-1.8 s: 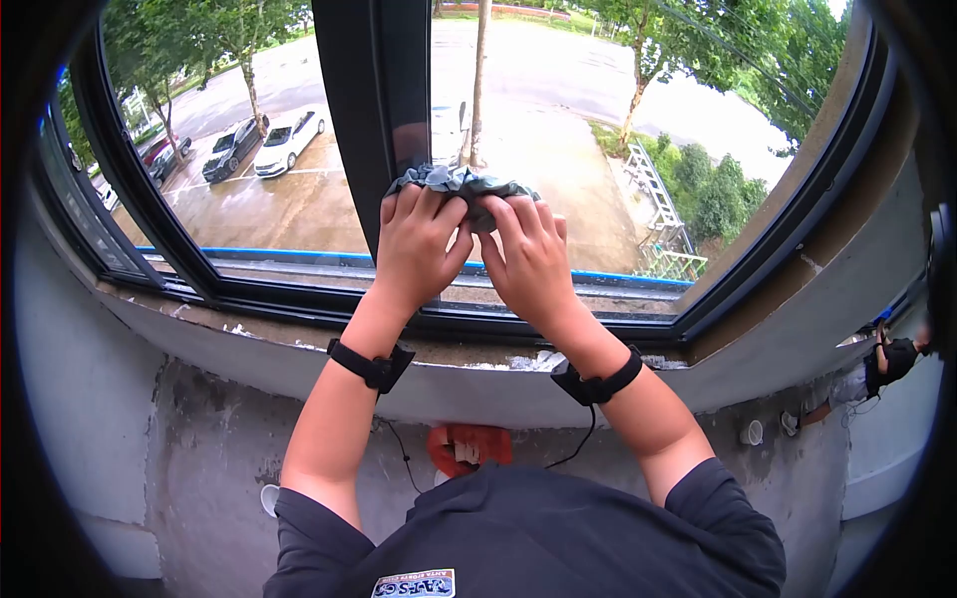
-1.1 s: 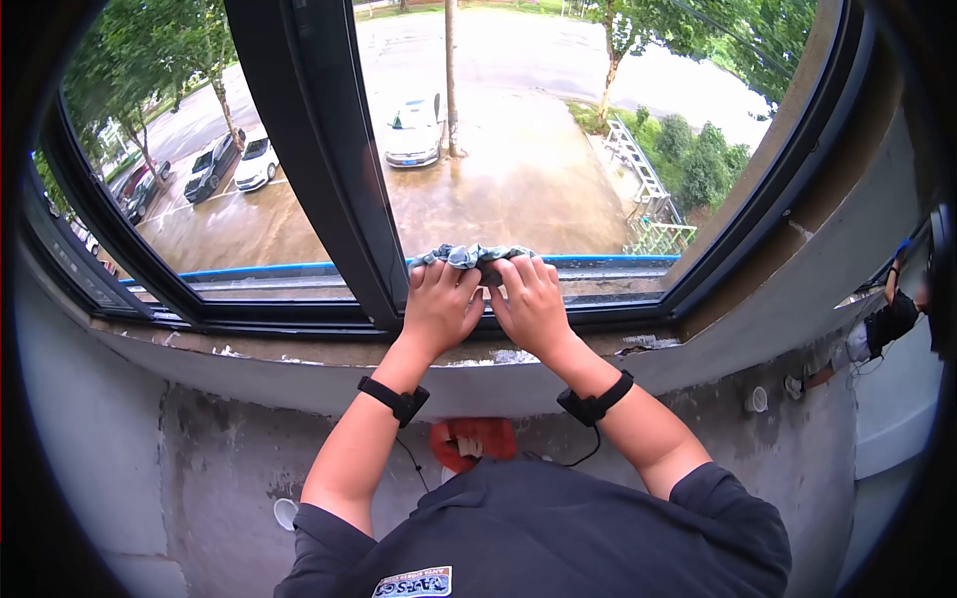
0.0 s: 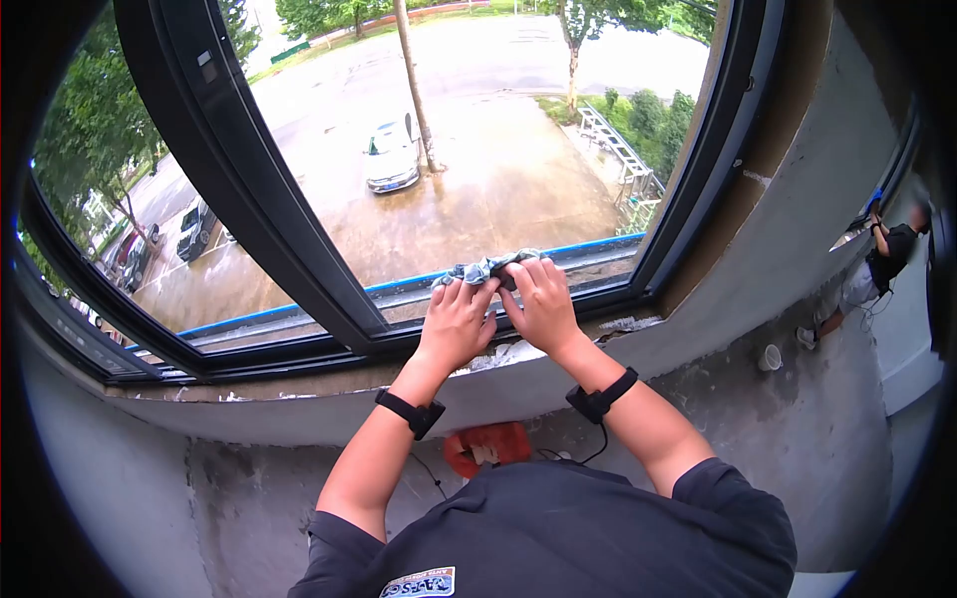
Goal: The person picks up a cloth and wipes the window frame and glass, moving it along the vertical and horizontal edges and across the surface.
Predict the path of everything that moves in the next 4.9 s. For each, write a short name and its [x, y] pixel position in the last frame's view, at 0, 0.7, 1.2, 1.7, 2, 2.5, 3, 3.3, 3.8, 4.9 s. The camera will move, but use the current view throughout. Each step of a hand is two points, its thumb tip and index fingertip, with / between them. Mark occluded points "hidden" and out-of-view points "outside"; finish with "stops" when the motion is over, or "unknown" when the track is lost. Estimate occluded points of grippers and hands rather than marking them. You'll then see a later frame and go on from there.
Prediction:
crumpled blue-grey cloth: [487, 272] [502, 193] [504, 237] [507, 293] [511, 296] [510, 279] [549, 208] [565, 168] [547, 247] [537, 310]
left hand: [491, 316]/[493, 280] [502, 258]/[501, 202] [501, 290]/[499, 243] [494, 344]/[498, 301] [500, 348]/[503, 306] [514, 331]/[517, 288] [555, 274]/[558, 217] [569, 242]/[575, 180] [545, 294]/[547, 249] [543, 349]/[539, 309]
right hand: [504, 292]/[508, 270] [510, 244]/[514, 195] [506, 280]/[513, 232] [519, 329]/[515, 288] [523, 335]/[520, 299] [532, 314]/[528, 278] [565, 254]/[573, 201] [585, 224]/[594, 166] [567, 286]/[571, 238] [550, 338]/[553, 302]

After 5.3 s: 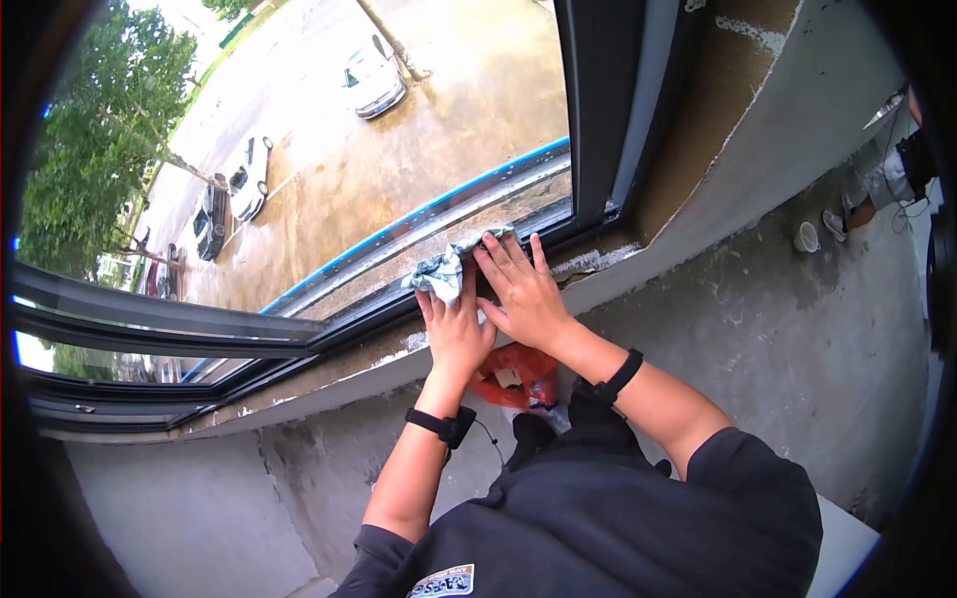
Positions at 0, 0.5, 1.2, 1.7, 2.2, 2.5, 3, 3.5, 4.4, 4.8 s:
crumpled blue-grey cloth: [458, 263] [460, 186] [393, 53] [504, 168] [533, 225] [531, 226] [519, 240] [458, 272] [346, 327] [320, 340]
left hand: [485, 310]/[464, 262] [494, 256]/[470, 196] [476, 159]/[446, 79] [528, 232]/[518, 193] [536, 273]/[535, 243] [534, 277]/[534, 246] [515, 288]/[518, 257] [461, 314]/[458, 283] [383, 359]/[362, 334] [353, 368]/[328, 346]
right hand: [482, 302]/[476, 250] [490, 241]/[470, 171] [462, 132]/[440, 22] [531, 213]/[534, 151] [542, 259]/[543, 212] [542, 266]/[543, 218] [519, 276]/[523, 232] [460, 311]/[456, 263] [373, 371]/[361, 328] [349, 381]/[334, 341]

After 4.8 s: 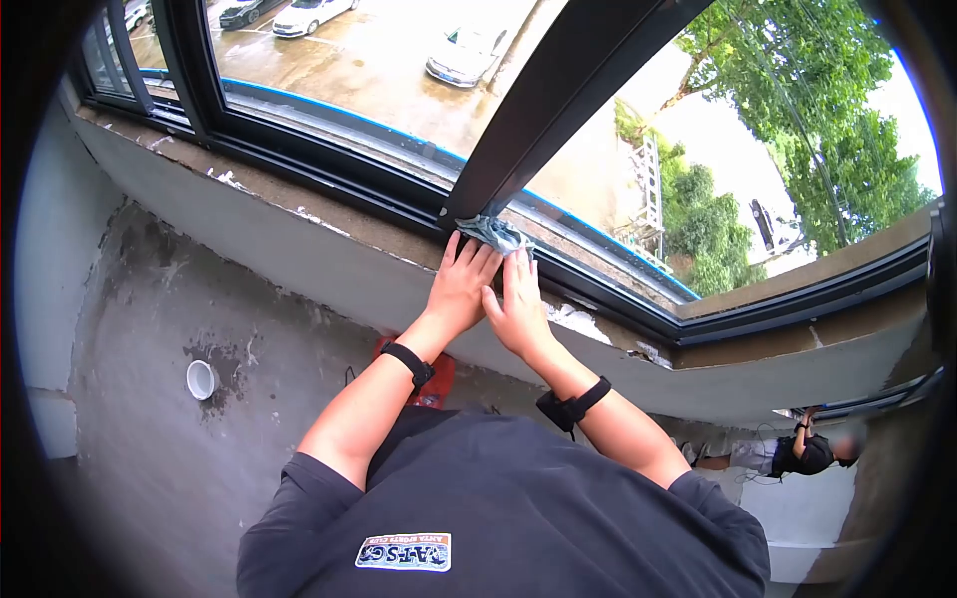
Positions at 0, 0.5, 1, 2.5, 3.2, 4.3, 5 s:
crumpled blue-grey cloth: [495, 235] [513, 219] [611, 134] [589, 147] [550, 184] [832, 69] [781, 108]
left hand: [492, 283]/[499, 248] [510, 280]/[519, 237] [590, 209]/[621, 153] [568, 215]/[593, 161] [534, 241]/[553, 191] [789, 137]/[832, 94] [735, 176]/[779, 130]
right hand: [484, 292]/[513, 251] [500, 284]/[532, 236] [610, 208]/[643, 151] [573, 204]/[614, 158] [536, 235]/[572, 196] [816, 125]/[849, 103] [759, 179]/[801, 136]

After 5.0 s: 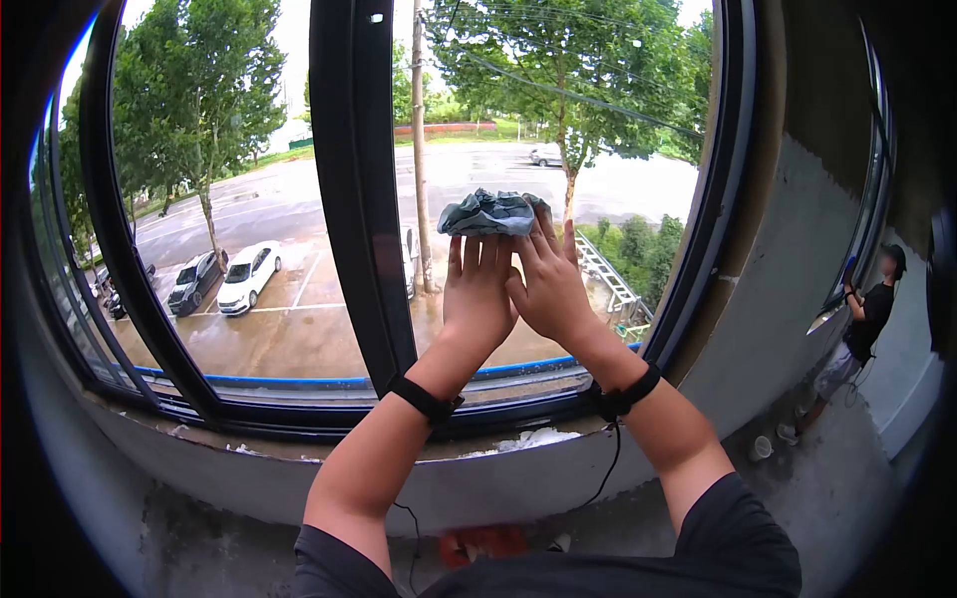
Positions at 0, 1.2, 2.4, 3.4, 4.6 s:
crumpled blue-grey cloth: [492, 214] [524, 299] [599, 148] [561, 335] [663, 95]
left hand: [508, 281]/[504, 227] [537, 361]/[531, 311] [587, 234]/[610, 165] [564, 389]/[566, 339] [654, 174]/[678, 114]
right hand: [513, 272]/[516, 215] [545, 339]/[546, 294] [605, 201]/[618, 151] [575, 366]/[579, 328] [644, 155]/[674, 93]

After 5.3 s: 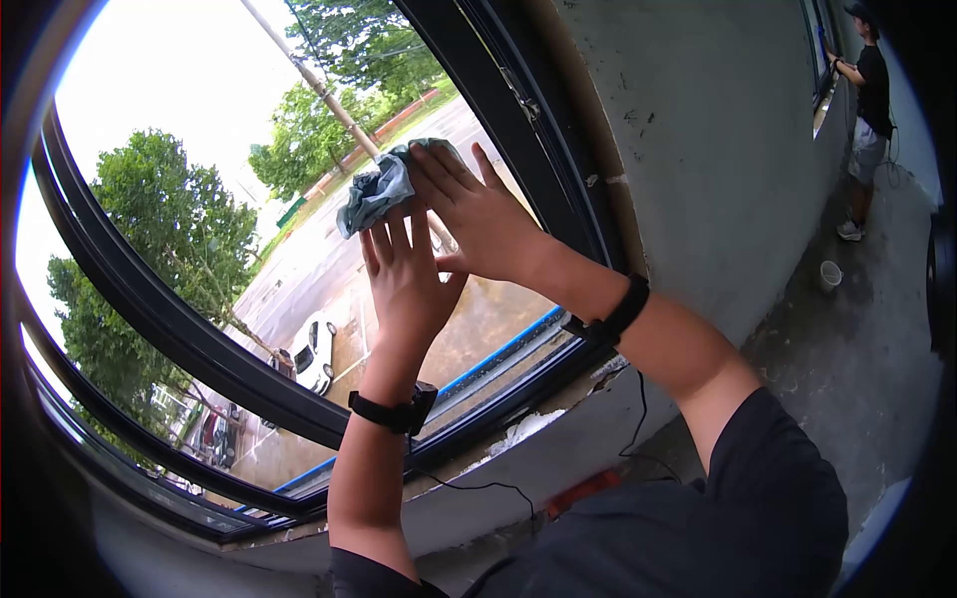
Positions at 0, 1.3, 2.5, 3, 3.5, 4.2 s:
crumpled blue-grey cloth: [392, 182] [475, 234] [345, 82] [481, 224] [442, 188] [275, 5]
left hand: [453, 262]/[416, 193] [492, 310]/[482, 254] [379, 175]/[366, 95] [495, 298]/[486, 240] [472, 276]/[451, 212] [313, 90]/[300, 15]
right hand: [426, 260]/[407, 164] [478, 304]/[498, 221] [357, 172]/[372, 70] [483, 295]/[487, 219] [457, 267]/[452, 192] [292, 87]/outside

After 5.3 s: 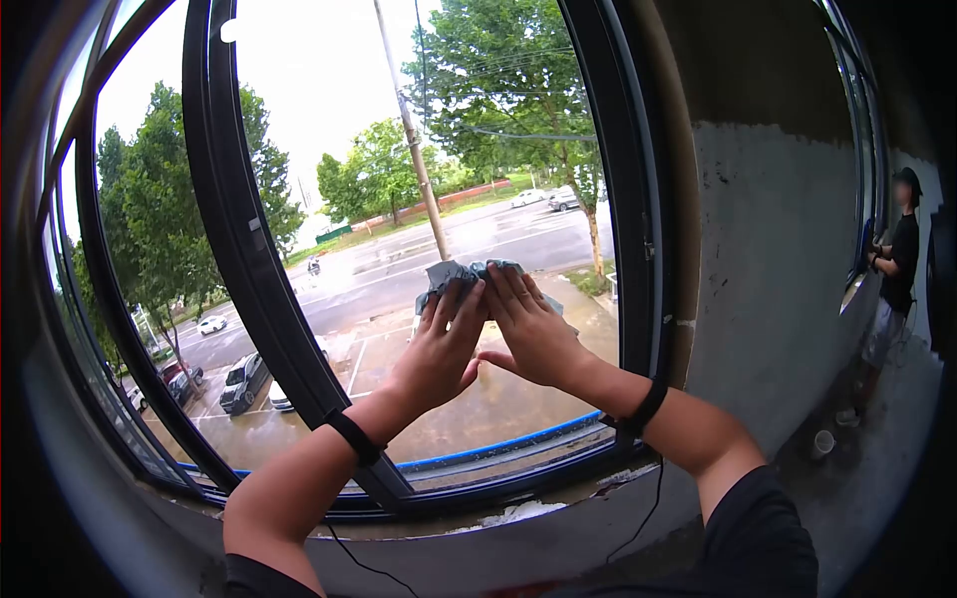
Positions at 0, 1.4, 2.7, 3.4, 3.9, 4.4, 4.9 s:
crumpled blue-grey cloth: [476, 284] [381, 85] [376, 279] [291, 123] [284, 133] [277, 157] [259, 215]
left hand: [474, 360]/[482, 300] [397, 160]/[401, 94] [419, 358]/[397, 290] [326, 203]/[311, 131] [319, 207]/[299, 139] unknown
right hand: [481, 353]/[489, 277] [423, 127]/[407, 71] [417, 330]/[392, 272] [324, 142]/[307, 103] [312, 161]/[297, 118] [294, 184]/[279, 141] [290, 241]/[263, 204]

